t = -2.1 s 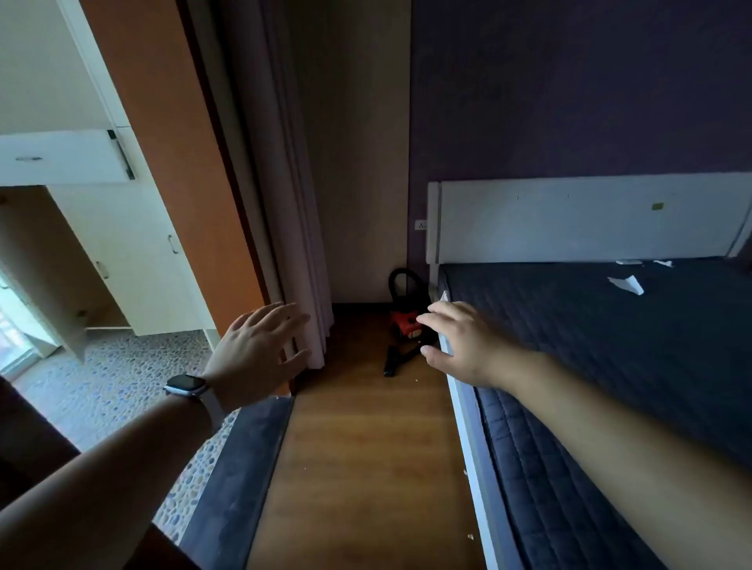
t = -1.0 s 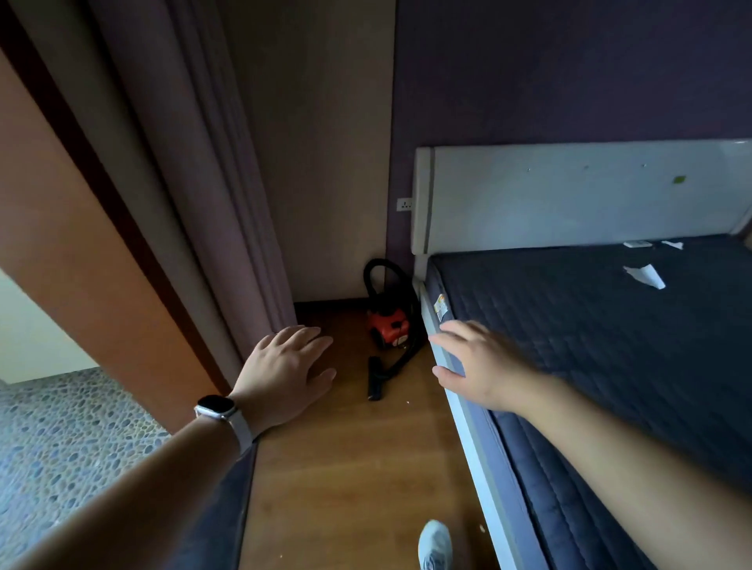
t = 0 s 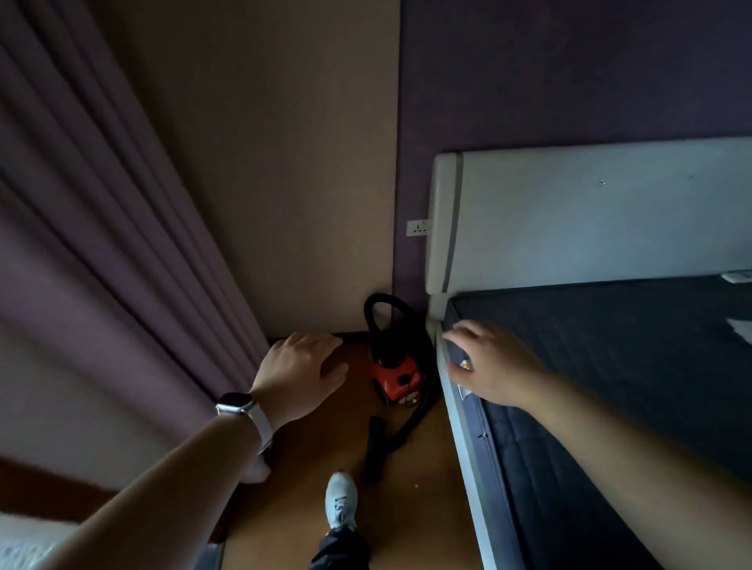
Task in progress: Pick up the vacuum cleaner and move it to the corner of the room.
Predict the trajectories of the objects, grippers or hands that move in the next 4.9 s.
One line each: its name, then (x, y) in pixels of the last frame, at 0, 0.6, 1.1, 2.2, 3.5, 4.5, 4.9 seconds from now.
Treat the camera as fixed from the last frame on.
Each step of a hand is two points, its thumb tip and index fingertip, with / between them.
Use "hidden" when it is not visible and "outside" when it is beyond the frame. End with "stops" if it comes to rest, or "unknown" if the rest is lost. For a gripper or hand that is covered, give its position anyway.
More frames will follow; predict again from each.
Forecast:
red and black vacuum cleaner with hose: (396, 371) (396, 371) (396, 371) (396, 371) (393, 364) (371, 366) (359, 349)
left hand: (347, 363)/(338, 337) (360, 283)/(359, 283) (388, 342)/(384, 328) (398, 360)/(394, 353) (385, 330)/(387, 336) (367, 320)/(369, 333) (353, 294)/(354, 310)
right hand: (445, 360)/(443, 327) (418, 296)/(424, 288) (412, 350)/(414, 340) (415, 369)/(416, 373) (410, 345)/(411, 343) (402, 339)/(403, 344) (405, 309)/(409, 316)

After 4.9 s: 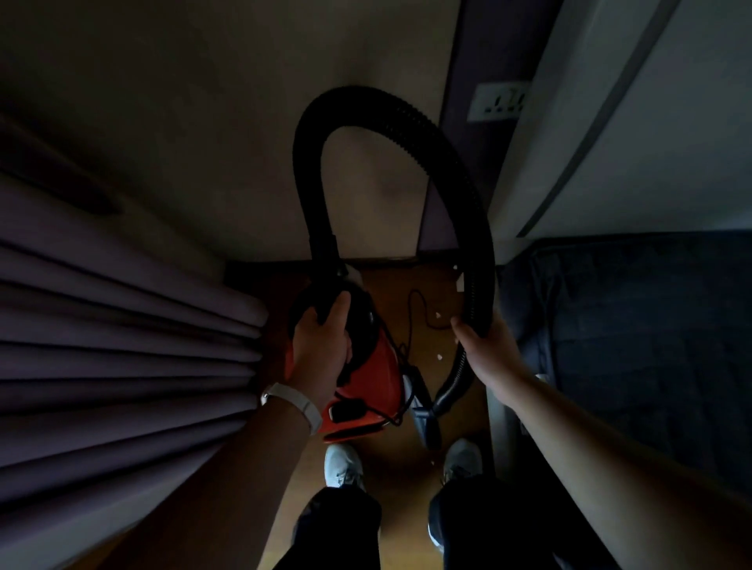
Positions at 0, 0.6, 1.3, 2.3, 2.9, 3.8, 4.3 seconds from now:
red and black vacuum cleaner with hose: (358, 374) (297, 405) hidden hidden hidden hidden hidden
left hand: (343, 293)/(346, 325) (249, 180)/(270, 272) outside unknown
right hand: (452, 316)/(457, 325) (462, 412)/(496, 436) (427, 412)/(512, 439) (236, 394)/(279, 380) unknown

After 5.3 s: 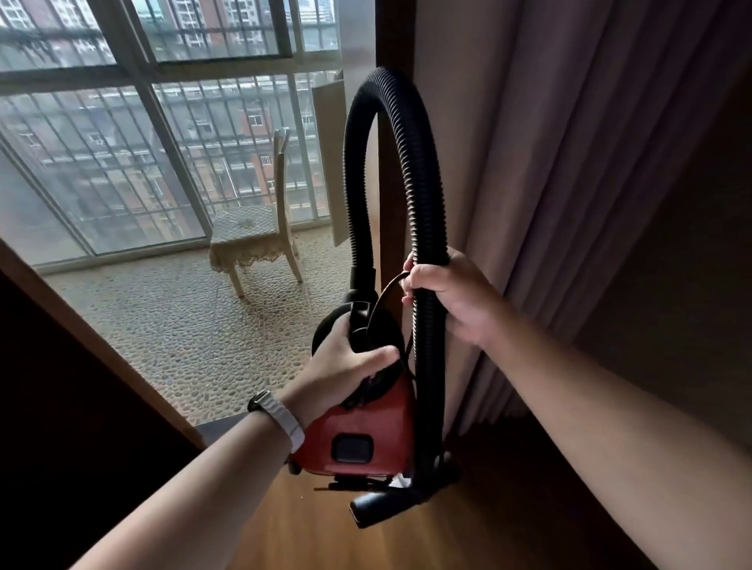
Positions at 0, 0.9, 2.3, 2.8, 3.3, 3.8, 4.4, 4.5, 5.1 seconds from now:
red and black vacuum cleaner with hose: (362, 405) (399, 389) (66, 432) outside outside outside hidden hidden hidden
left hand: (397, 349)/(385, 329) (407, 337)/(395, 311) (48, 371)/(35, 359) outside outside unknown
right hand: (405, 286)/(406, 273) (440, 286)/(439, 274) (164, 330)/(167, 325) outside outside outside unknown

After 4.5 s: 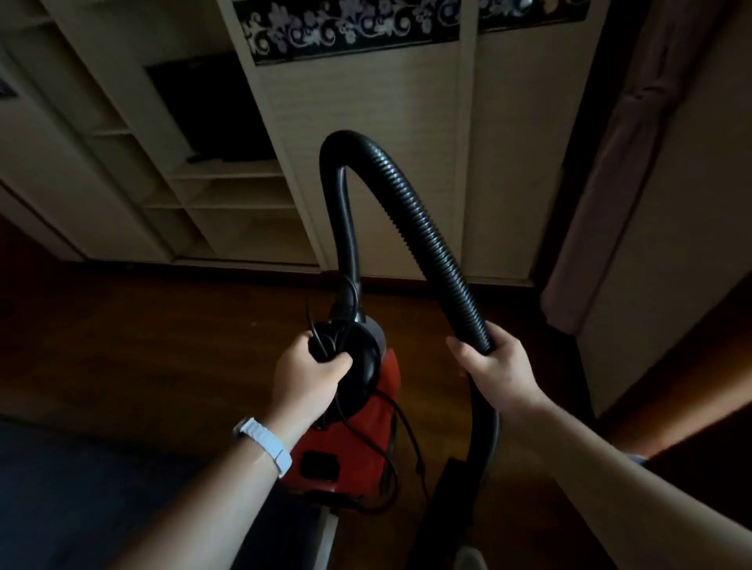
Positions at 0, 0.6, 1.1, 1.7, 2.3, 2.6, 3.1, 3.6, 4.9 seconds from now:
red and black vacuum cleaner with hose: (348, 417) (310, 296) (235, 238) (177, 221) (106, 228) (38, 246) outside outside outside
left hand: (343, 355)/(337, 347) (304, 257)/(298, 258) (230, 211)/(224, 210) (161, 203)/(150, 205) (86, 217)/(78, 218) (19, 234)/(8, 236) outside outside outside
right hand: (447, 342)/(456, 339) (361, 222)/(368, 215) (273, 179)/(277, 177) (196, 174)/(203, 176) (110, 183)/(118, 183) (44, 192)/(56, 193) outside outside outside

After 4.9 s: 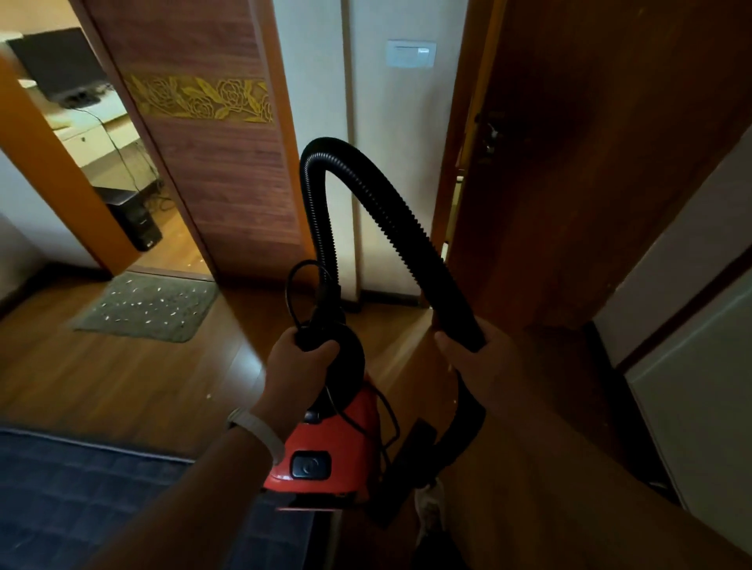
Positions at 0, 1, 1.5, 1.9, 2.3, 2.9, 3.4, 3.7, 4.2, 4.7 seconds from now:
red and black vacuum cleaner with hose: (329, 421) (297, 233) (217, 199) (177, 186) (136, 165) outside outside outside outside outside
black power plug and cord: hidden hidden hidden hidden (189, 175) (56, 202) outside outside hidden hidden
left hand: (334, 342)/(321, 339) (287, 204)/(278, 202) (207, 174)/(197, 176) (156, 168)/(146, 170) (100, 150)/(88, 156) outside outside outside outside outside
right hand: (434, 339)/(447, 346) (343, 175)/(346, 172) (258, 147)/(263, 147) (202, 136)/(210, 138) (142, 121)/(150, 126) (9, 142)/(19, 143) outside outside outside outside

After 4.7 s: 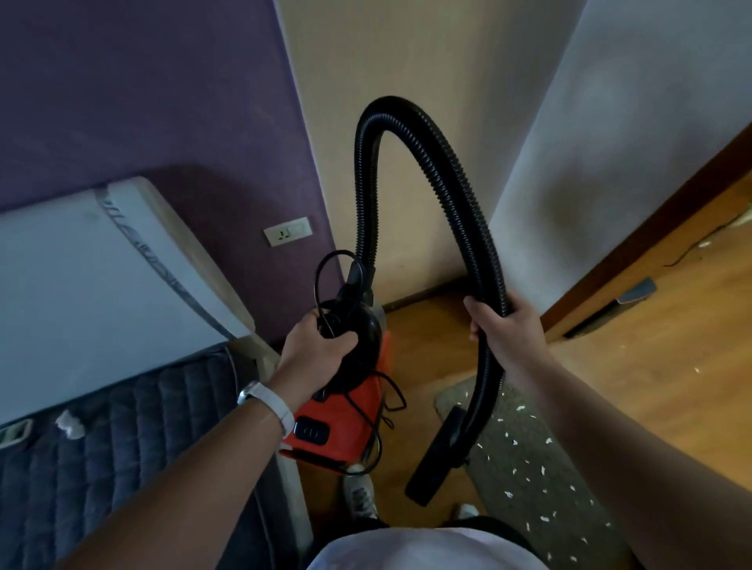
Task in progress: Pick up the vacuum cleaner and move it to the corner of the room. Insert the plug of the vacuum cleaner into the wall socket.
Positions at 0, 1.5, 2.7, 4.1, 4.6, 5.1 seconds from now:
red and black vacuum cleaner with hose: (343, 394) (392, 351) (398, 343) (387, 338) stops
black power plug and cord: hidden (379, 405) (379, 405) (362, 437) (345, 415) (329, 392)
left hand: (354, 331)/(342, 322) (401, 336)/(398, 323) (403, 337)/(395, 322) (369, 445)/(365, 438) (349, 425)/(343, 426) (324, 400)/(321, 401)
right hand: (465, 301)/(473, 288) (456, 320)/(457, 321) (456, 335)/(462, 335) (389, 373)/(386, 362) (385, 397)/(384, 381) (385, 405)/(385, 397)

